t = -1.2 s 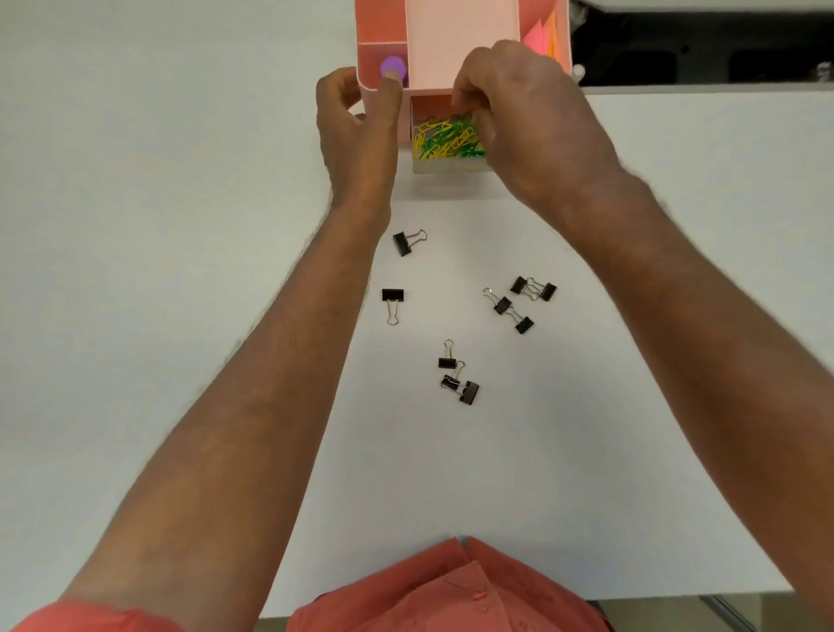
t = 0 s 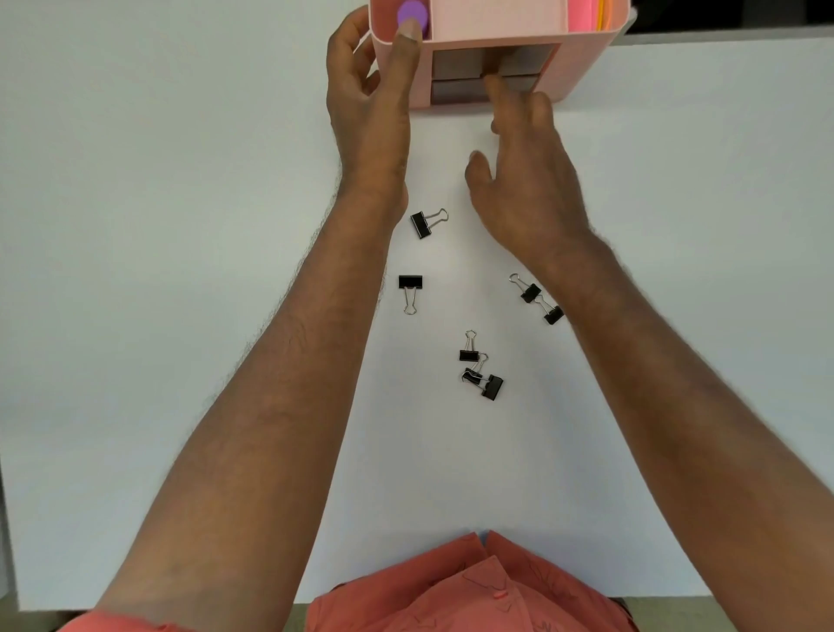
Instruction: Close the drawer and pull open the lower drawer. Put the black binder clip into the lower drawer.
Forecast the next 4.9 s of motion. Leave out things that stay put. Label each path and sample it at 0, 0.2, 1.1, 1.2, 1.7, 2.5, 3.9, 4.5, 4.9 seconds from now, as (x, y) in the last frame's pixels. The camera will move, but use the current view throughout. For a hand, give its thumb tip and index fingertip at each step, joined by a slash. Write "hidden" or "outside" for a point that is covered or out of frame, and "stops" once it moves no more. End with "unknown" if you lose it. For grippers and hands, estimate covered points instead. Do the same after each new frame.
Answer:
translucent gray drawer: (469, 91) (479, 93) (489, 131) stops
black binder clip: (424, 223) (424, 223) (424, 223) (424, 223) (448, 299) (428, 297) hidden (472, 132) (472, 132)
black binder clip: (410, 287) (410, 287) (410, 287) (411, 288) (412, 291) (414, 298) hidden (449, 147) (449, 147)
pair of black binder clips: (566, 275) (566, 275) (566, 275) (566, 275) (557, 244) (538, 178) (503, 140) stops
black binder clip: (529, 292) (529, 292) (529, 292) (529, 292) (529, 292) (529, 292) (529, 292) (525, 317) (522, 333)
black binder clip: (553, 314) (553, 314) (553, 314) (553, 314) (553, 314) (553, 314) (553, 314) (541, 343) (534, 361)
left hand: (409, 42)/(377, 26) (405, 42)/(375, 26) (422, 162)/(398, 133) (443, 238)/(425, 195) (439, 323)/(452, 292) (427, 304)/(436, 289) (459, 115)/(480, 104) (486, 267)/(480, 246) (500, 404)/(486, 342)
right hand: (479, 152)/(494, 75) (481, 166)/(492, 85) (552, 237)/(561, 189) (565, 267)/(574, 220) (555, 336)/(534, 301) (521, 177)/(513, 160) (565, 263)/(544, 255) (533, 350)/(507, 306) (529, 360)/(516, 332)

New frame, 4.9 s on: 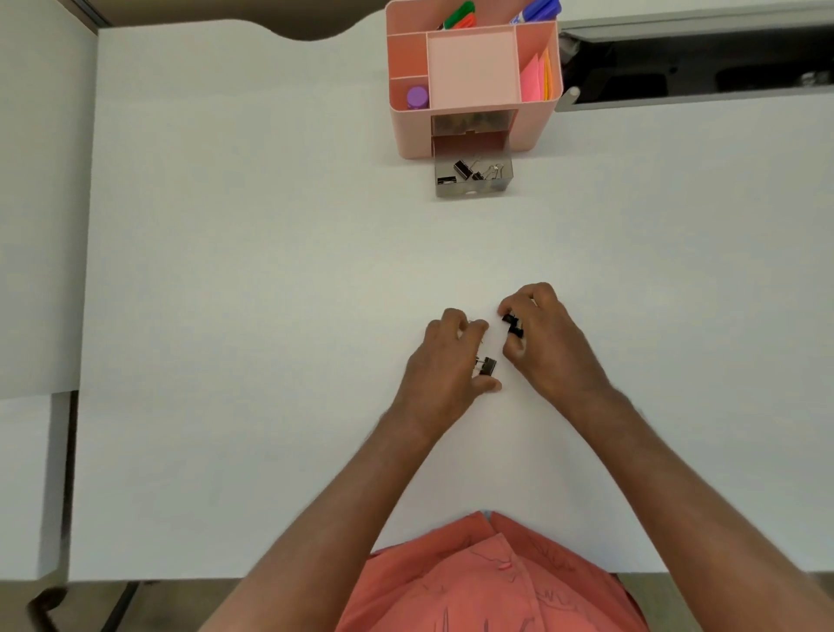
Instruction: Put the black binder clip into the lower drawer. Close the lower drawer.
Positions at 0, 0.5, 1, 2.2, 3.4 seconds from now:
black binder clip: (509, 319) (515, 331) (511, 231) hidden hidden
black binder clip: (516, 331) (515, 337) (512, 233) hidden hidden
black binder clip: (472, 342) (480, 345) hidden (478, 165) hidden
black binder clip: (487, 366) (483, 352) (475, 344) (463, 337) hidden
left hand: (494, 380)/(480, 329) (475, 351)/(485, 334) (449, 343)/(470, 334) (457, 159)/(478, 159) (417, 95)/(397, 88)
right hand: (517, 343)/(504, 318) (514, 342)/(513, 332) (508, 234)/(499, 225) (475, 341)/(459, 327) (492, 192)/(469, 195)

